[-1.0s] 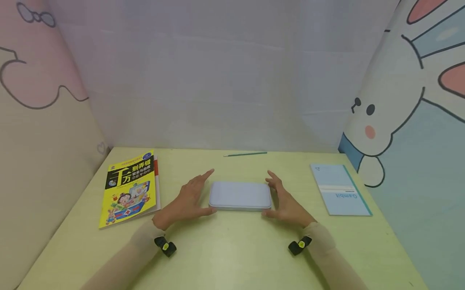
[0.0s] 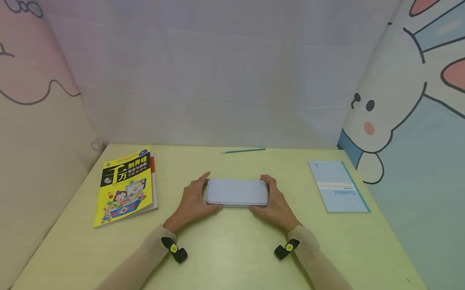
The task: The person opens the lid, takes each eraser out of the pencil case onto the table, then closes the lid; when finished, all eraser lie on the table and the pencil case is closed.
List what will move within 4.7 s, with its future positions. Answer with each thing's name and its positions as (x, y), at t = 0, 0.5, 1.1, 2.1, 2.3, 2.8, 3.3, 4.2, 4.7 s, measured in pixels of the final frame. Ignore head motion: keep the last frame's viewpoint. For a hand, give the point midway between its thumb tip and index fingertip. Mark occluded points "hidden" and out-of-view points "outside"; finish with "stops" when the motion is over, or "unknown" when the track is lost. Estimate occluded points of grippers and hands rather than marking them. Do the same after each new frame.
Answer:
right hand: (255, 192) (251, 193) (252, 190) (258, 158) (259, 159) (258, 164) (258, 168) (260, 185) (257, 188)

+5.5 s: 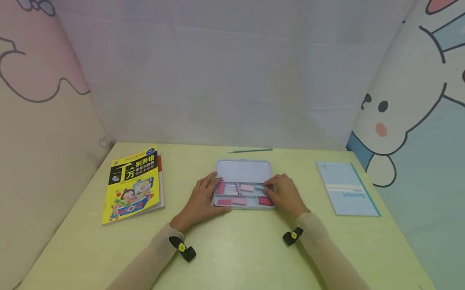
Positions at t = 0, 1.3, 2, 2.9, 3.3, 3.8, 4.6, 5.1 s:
light teal eraser: (260, 188) (282, 174) stops
purple eraser: (238, 188) (238, 188) (238, 188) (238, 188) (238, 188) (238, 187) (238, 187) (246, 181)
right hand: (263, 188) (286, 173) (287, 172) (263, 176) (247, 180) (238, 185) (236, 186) (248, 180)

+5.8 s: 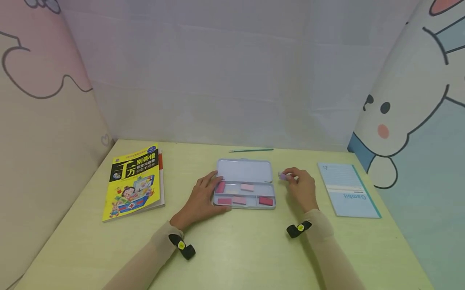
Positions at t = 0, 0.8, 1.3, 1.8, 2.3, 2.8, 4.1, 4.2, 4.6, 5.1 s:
purple eraser: (283, 177) (297, 176) stops
red eraser: (266, 201) (266, 201) (266, 201) (266, 201) (266, 201) (265, 201) (262, 202) (262, 202) (262, 202) (277, 190)
right hand: (285, 175) (298, 175) (297, 173) (283, 180) (273, 198) (270, 200) (266, 202) (266, 202) (266, 201) (279, 188)

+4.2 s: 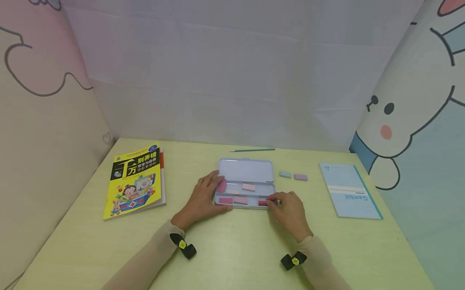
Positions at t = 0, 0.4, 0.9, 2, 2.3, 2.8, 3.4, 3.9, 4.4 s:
red eraser: (264, 202) (264, 202) (278, 190) (284, 180) stops
right hand: (267, 202) (267, 201) (281, 188) (288, 176) (282, 176) (264, 184) (253, 187) stops

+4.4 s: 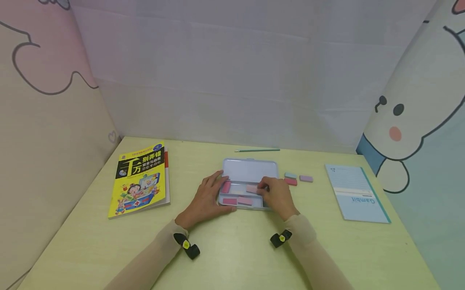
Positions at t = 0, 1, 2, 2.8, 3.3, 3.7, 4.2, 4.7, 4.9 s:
pale pink eraser: (252, 188) (299, 185) (305, 184) stops
right hand: (257, 190) (307, 186) (310, 182) (285, 184) (261, 188) (245, 190) (241, 191) stops

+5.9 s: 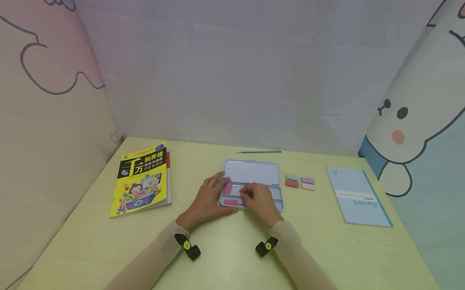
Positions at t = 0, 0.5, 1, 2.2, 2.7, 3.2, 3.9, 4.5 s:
white eraser: (237, 190) (238, 191) (254, 189) (290, 190) stops
right hand: (240, 194) (242, 192) (258, 188) (295, 192) (296, 191) (296, 189) (276, 191) (251, 189)

